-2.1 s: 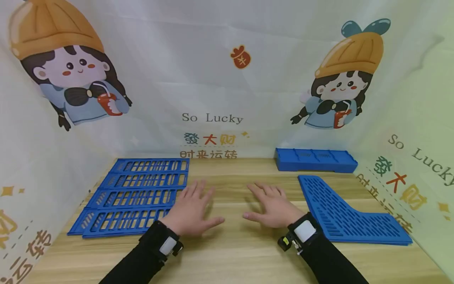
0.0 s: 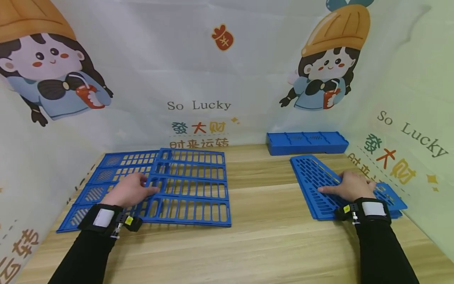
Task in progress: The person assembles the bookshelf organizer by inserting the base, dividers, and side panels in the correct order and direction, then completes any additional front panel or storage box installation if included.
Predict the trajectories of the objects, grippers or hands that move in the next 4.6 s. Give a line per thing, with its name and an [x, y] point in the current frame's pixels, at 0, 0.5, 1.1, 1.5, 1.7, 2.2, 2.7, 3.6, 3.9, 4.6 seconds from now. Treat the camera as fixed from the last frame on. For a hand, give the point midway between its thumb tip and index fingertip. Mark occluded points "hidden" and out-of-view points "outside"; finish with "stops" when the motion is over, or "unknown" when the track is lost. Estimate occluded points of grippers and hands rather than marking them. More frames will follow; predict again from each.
blue rectangular slotted panel: [188, 188] [217, 208] [218, 210] [225, 224] [229, 230] stops
blue L-shaped divider: [332, 189] [328, 185] [300, 162] [283, 146] [281, 150] [283, 152] [277, 154] [265, 155] [239, 160] [211, 157]
left hand: [152, 181] [180, 208] [212, 218] [216, 239] [218, 246] [213, 234] unknown
right hand: [317, 180] [315, 175] [298, 151] [286, 144] [284, 147] [283, 151] [280, 161] [269, 164] [249, 168] [256, 171]

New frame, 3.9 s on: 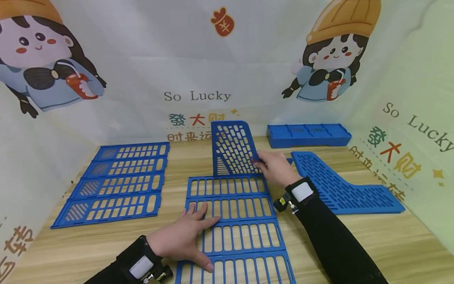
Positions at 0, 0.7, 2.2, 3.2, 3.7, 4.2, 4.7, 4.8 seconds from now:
blue rectangular slotted panel: [231, 227] [231, 227] [230, 218] stops
blue L-shaped divider: [240, 155] [206, 153] [207, 145] stops
blue L-shaped divider: [335, 190] [335, 190] [333, 179] [293, 157] [292, 158] [292, 159] [277, 158] [276, 157]
left hand: [213, 233] [213, 232] [209, 219] unknown
right hand: [250, 162] [257, 166] [323, 171] [297, 153] [295, 154] [292, 157] [281, 158] [289, 160]

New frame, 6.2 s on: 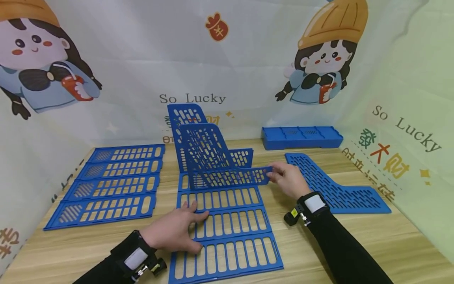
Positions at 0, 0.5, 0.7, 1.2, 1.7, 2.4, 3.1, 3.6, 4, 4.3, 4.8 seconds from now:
blue rectangular slotted panel: [221, 219] [221, 219] [221, 219] [221, 203] [220, 203] [220, 203] [220, 203] [220, 203] [220, 203] [220, 203] [219, 191]
blue L-shaped divider: [199, 138] [199, 138] [199, 138] [199, 138] [199, 138] [199, 138] [199, 138] [199, 138] [199, 138] [199, 138] [199, 125]
blue L-shaped divider: [213, 163] [200, 164] [202, 163] [202, 153] [198, 151] [198, 151] [198, 151] [198, 151] [198, 151] [198, 151] [200, 140]
blue L-shaped divider: [323, 190] [323, 190] [323, 190] [322, 190] [312, 172] [286, 162] [242, 170] [216, 172] [200, 173] [200, 172] [200, 162]
left hand: [202, 224] [202, 224] [202, 222] [200, 214] [207, 230] [206, 232] [206, 231] [205, 231] [206, 231] [206, 229] [205, 220]
right hand: [258, 169] [247, 171] [258, 169] [317, 181] [304, 162] [282, 163] [261, 176] unknown

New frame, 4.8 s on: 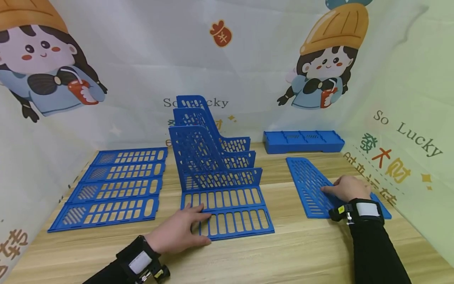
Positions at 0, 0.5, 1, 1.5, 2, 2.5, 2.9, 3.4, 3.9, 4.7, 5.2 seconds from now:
blue rectangular slotted panel: [221, 194] [221, 194] [221, 194] [221, 194] [221, 194] [221, 194] [221, 194] [221, 194] [221, 194] [222, 194] [224, 185]
blue L-shaped divider: [204, 143] [203, 142] [203, 142] [203, 142] [203, 142] [203, 142] [203, 142] [203, 142] [203, 142] [204, 140] [207, 134]
blue L-shaped divider: [204, 165] [203, 162] [203, 162] [203, 162] [203, 162] [203, 162] [203, 162] [203, 162] [203, 162] [203, 158] [206, 149]
blue L-shaped divider: [322, 195] [320, 185] [294, 169] [293, 171] [251, 182] [250, 181] [213, 183] [204, 185] [204, 184] [204, 181] [208, 171]
left hand: [207, 222] [203, 225] [203, 226] [190, 214] [190, 212] [183, 217] [184, 217] [183, 216] [183, 216] [198, 223] [201, 210]
right hand: [317, 188] [312, 172] [289, 164] [289, 174] [260, 187] [290, 192] [266, 194] [256, 194] [258, 191] [315, 191] [312, 183]

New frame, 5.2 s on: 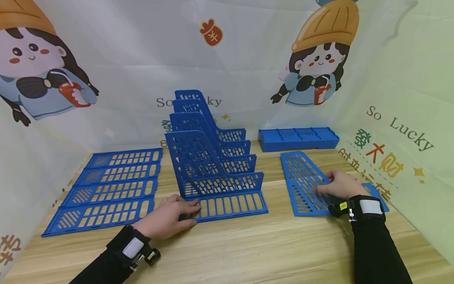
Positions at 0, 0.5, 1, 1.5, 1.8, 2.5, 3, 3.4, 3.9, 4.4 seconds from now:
blue rectangular slotted panel: [219, 185] [217, 185] [217, 185] [217, 185] [217, 185] [217, 185] [217, 185] [217, 185] [220, 183] [233, 168]
blue L-shaped divider: [201, 121] [201, 120] [201, 120] [201, 120] [201, 120] [201, 120] [201, 120] [200, 120] [201, 121] [193, 114]
blue L-shaped divider: [201, 171] [200, 168] [200, 168] [200, 168] [200, 168] [200, 168] [200, 168] [200, 168] [198, 162] [197, 164]
blue L-shaped divider: [317, 189] [298, 170] [295, 175] [248, 189] [231, 192] [212, 191] [204, 195] [203, 196] [200, 194] [198, 193]
left hand: [197, 210] [180, 210] [182, 209] [184, 211] [182, 210] [181, 211] [182, 214] [196, 198] [196, 195] [179, 199]
right hand: [308, 180] [289, 169] [287, 179] [248, 195] [250, 197] [265, 202] [254, 203] [264, 191] [259, 194] [269, 169]

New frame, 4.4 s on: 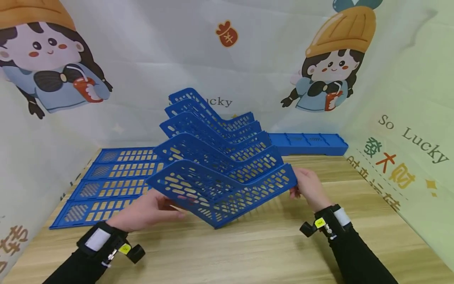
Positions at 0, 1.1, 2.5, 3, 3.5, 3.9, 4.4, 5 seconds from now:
blue rectangular slotted panel: [241, 170] [290, 165] [326, 173] [328, 175] stops
blue panel with grid and diagonal slots: [118, 185] [120, 183] [170, 210] [173, 210] [176, 211] stops
blue L-shaped divider: [204, 114] [248, 130] [267, 139] [267, 139] [270, 138] [269, 137] stops
blue L-shaped divider: [206, 127] [252, 145] [278, 153] [278, 153] [282, 152] [280, 152] stops
blue L-shaped divider: [207, 143] [256, 161] [284, 177] [284, 177] [295, 170] stops
blue L-shaped divider: [208, 165] [262, 182] [296, 199] [296, 199] [310, 191] [310, 190] [310, 191] [308, 187]
blue L-shaped divider: [209, 194] [270, 209] [312, 229] [312, 229] [328, 220] stops
left hand: [187, 198] [143, 190] [190, 225] [188, 207] [191, 209] stops
right hand: [278, 172] [300, 150] [350, 149] [228, 90] [234, 143] [235, 137] [232, 140] [220, 164]

